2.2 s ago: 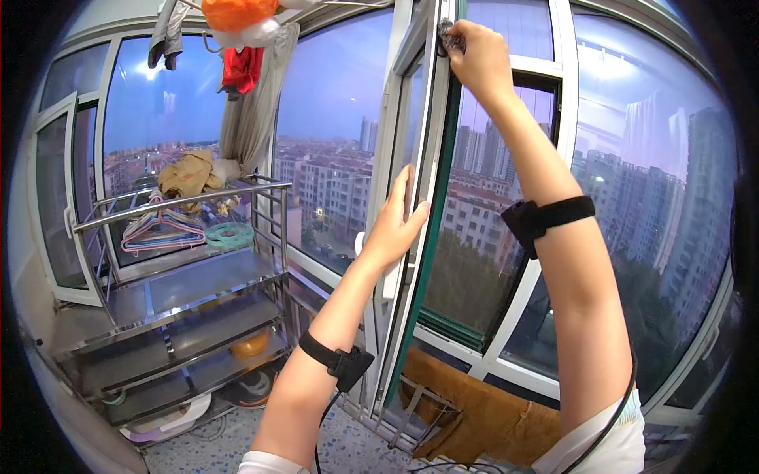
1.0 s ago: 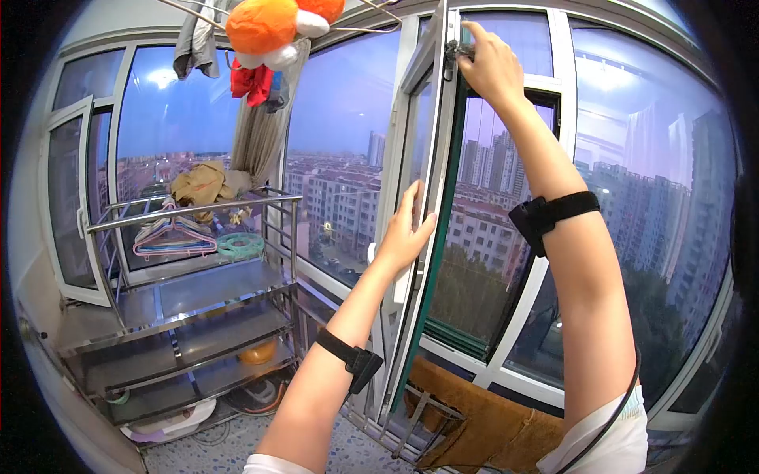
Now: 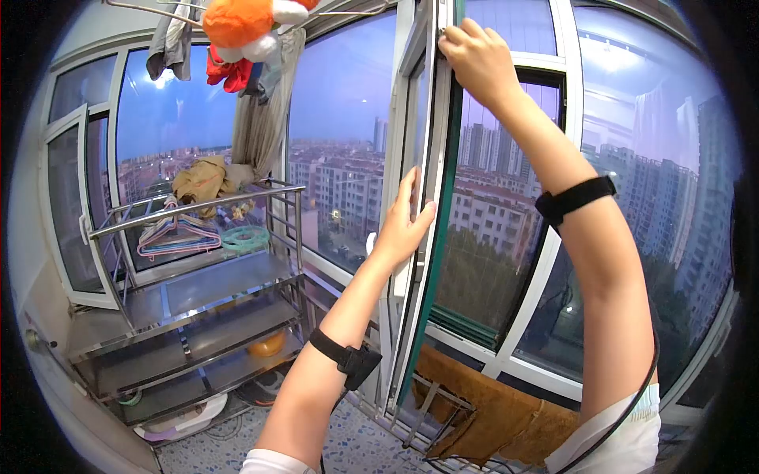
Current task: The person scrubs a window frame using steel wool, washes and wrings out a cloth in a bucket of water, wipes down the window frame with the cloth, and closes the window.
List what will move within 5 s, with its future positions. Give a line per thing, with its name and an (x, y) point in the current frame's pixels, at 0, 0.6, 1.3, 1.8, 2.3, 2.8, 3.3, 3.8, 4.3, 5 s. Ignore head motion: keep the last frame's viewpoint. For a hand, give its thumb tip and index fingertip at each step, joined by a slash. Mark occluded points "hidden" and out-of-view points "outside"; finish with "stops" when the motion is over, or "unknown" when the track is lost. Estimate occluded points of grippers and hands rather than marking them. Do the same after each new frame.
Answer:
steel wool scrubber: (444, 36) (448, 29) (448, 19) (442, 66) (490, 222) (469, 413) outside outside outside outside
white-framed casement window: (423, 222) (425, 221) (424, 220) (419, 221) (418, 235) (402, 335) (402, 335) hidden hidden hidden
left hand: (432, 202)/(412, 164) (434, 202)/(414, 166) (433, 201)/(413, 164) (431, 203)/(413, 166) (431, 250)/(403, 204) (453, 421)/(463, 400) outside outside outside outside
right hand: (454, 48)/(449, 43) (450, 26)/(452, 23) (455, 17)/(451, 12) (449, 74)/(445, 69) (493, 225)/(491, 207) (470, 419)/(468, 409) outside outside outside outside

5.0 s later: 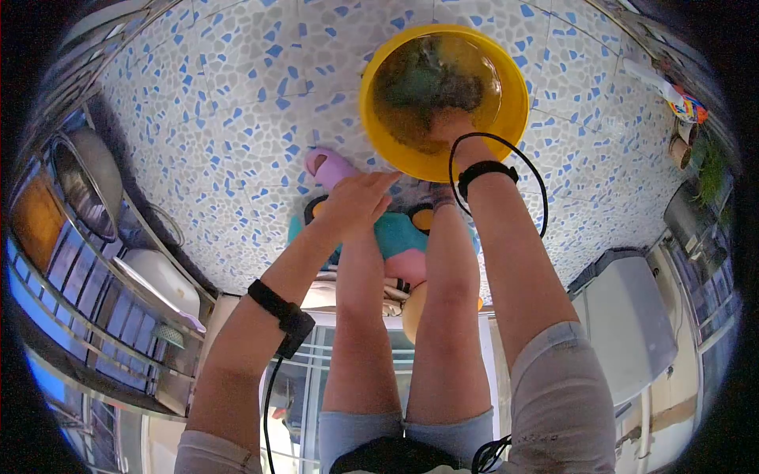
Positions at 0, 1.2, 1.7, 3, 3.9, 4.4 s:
green cloth: (417, 85) (470, 154) (468, 181) (493, 181) (468, 212) (485, 283)
left hand: (386, 195)/(396, 169) (445, 192)/(449, 148) (474, 256)/(473, 196) (507, 195)/(498, 125) (416, 179)/(438, 173) (513, 346)/(506, 259)
right hand: (423, 129)/(435, 108) (498, 143)/(510, 125) (514, 175)/(455, 181) (492, 255)/(523, 129) (498, 212)/(507, 156) (537, 235)/(525, 218)

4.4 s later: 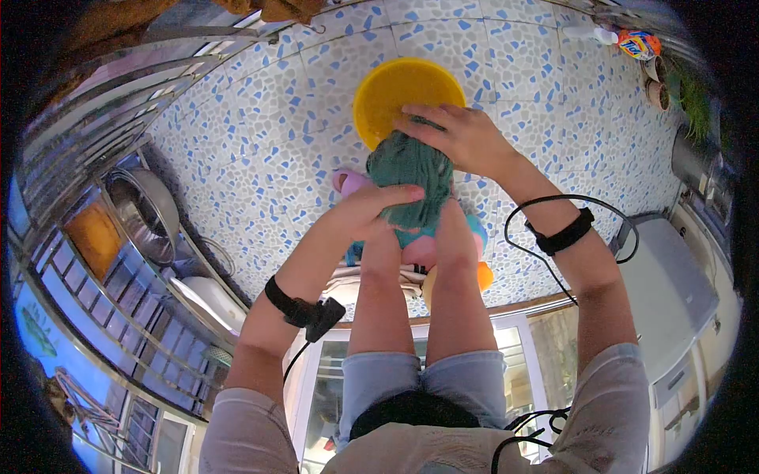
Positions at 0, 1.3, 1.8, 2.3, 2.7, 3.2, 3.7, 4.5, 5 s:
green cloth: (410, 175) (423, 155) (470, 236) outside hidden hidden hidden hidden hidden
left hand: (409, 179)/(426, 165) (416, 193)/(414, 152) (434, 252)/(437, 228) outside unknown
right hand: (432, 143)/(406, 129) (437, 200)/(417, 144) (473, 153)/(451, 161) (713, 279)/(444, 375) unknown

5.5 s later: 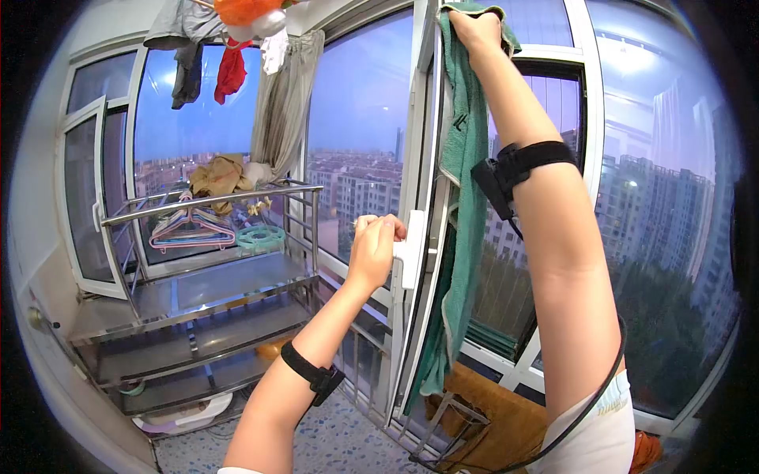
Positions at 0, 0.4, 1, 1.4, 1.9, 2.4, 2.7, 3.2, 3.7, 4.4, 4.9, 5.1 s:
green cloth: (463, 190) (450, 198) (438, 196) (451, 191) (467, 187) (463, 192) (465, 198) (461, 201) (468, 213) (456, 192) (476, 161) (465, 168)
white-framed casement window: (429, 231) (414, 231) (409, 230) (413, 229) (424, 230) (421, 230) (421, 231) (416, 230) (418, 229) (418, 231) (427, 228) (426, 228)
left hand: (389, 218)/(399, 233) (375, 218)/(386, 233) (374, 217)/(385, 232) (371, 215)/(385, 232) (376, 217)/(390, 234) (374, 217)/(387, 232) (375, 217)/(386, 231) (377, 218)/(387, 232) (378, 217)/(388, 234) (382, 219)/(393, 234) stops
right hand: (449, 10)/(459, 14) (437, 11)/(441, 10) (450, 8)/(462, 10) (435, 10)/(454, 8) (452, 23)/(455, 18) (446, 16)/(449, 3) (449, 19)/(452, 8) (456, 18)/(442, 1) (445, 17)/(470, 25) (451, 18)/(462, 28) outside outside

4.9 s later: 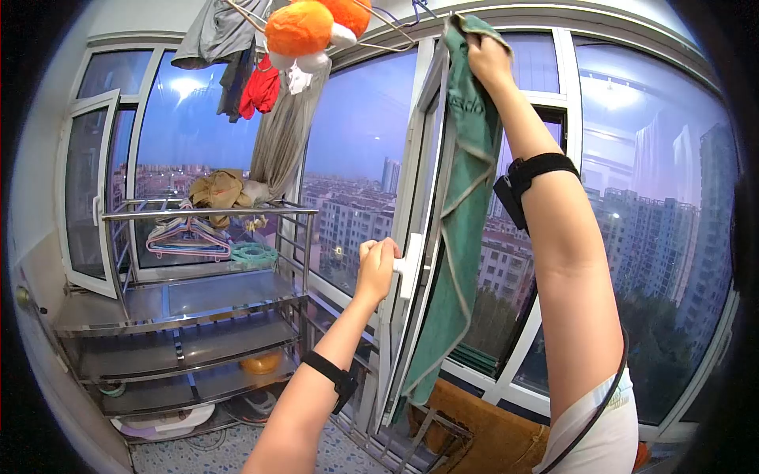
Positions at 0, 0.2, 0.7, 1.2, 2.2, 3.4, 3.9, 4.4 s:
green cloth: (466, 196) (456, 201) (457, 191) (464, 207) (450, 253) (442, 222) (438, 221) (437, 227)
white-framed casement window: (423, 249) (422, 249) (425, 247) (433, 248) (434, 263) (418, 253) stops
left hand: (388, 241)/(395, 255) (388, 241)/(396, 254) (397, 244)/(404, 256) (409, 246)/(414, 258) (402, 244)/(404, 249) (389, 243)/(393, 256) stops
right hand: (462, 24)/(469, 24) (437, 44)/(442, 44) (443, 22)/(455, 21) (458, 58)/(467, 43) (437, 173)/(455, 152) (438, 84)/(454, 71) (438, 82)/(449, 67) (431, 104)/(444, 90)

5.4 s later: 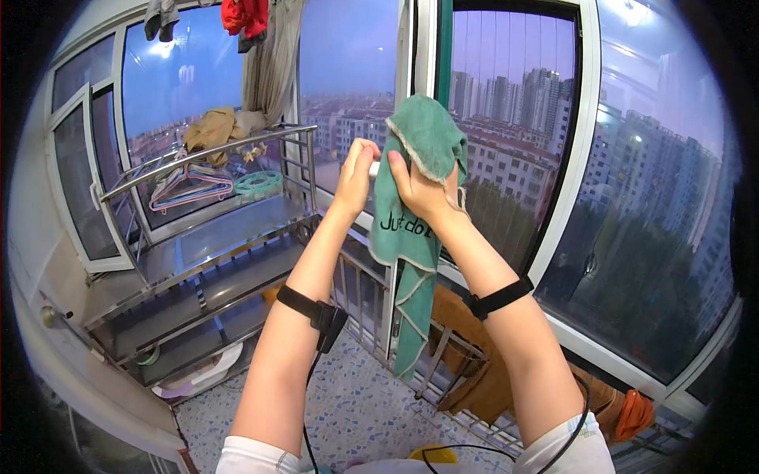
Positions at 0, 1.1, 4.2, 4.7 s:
green cloth: (414, 219) (405, 296) hidden (384, 392)
white-framed casement window: (417, 85) (417, 167) hidden (395, 301)
right hand: (389, 153)/(399, 130) (384, 277)/(392, 260) unknown

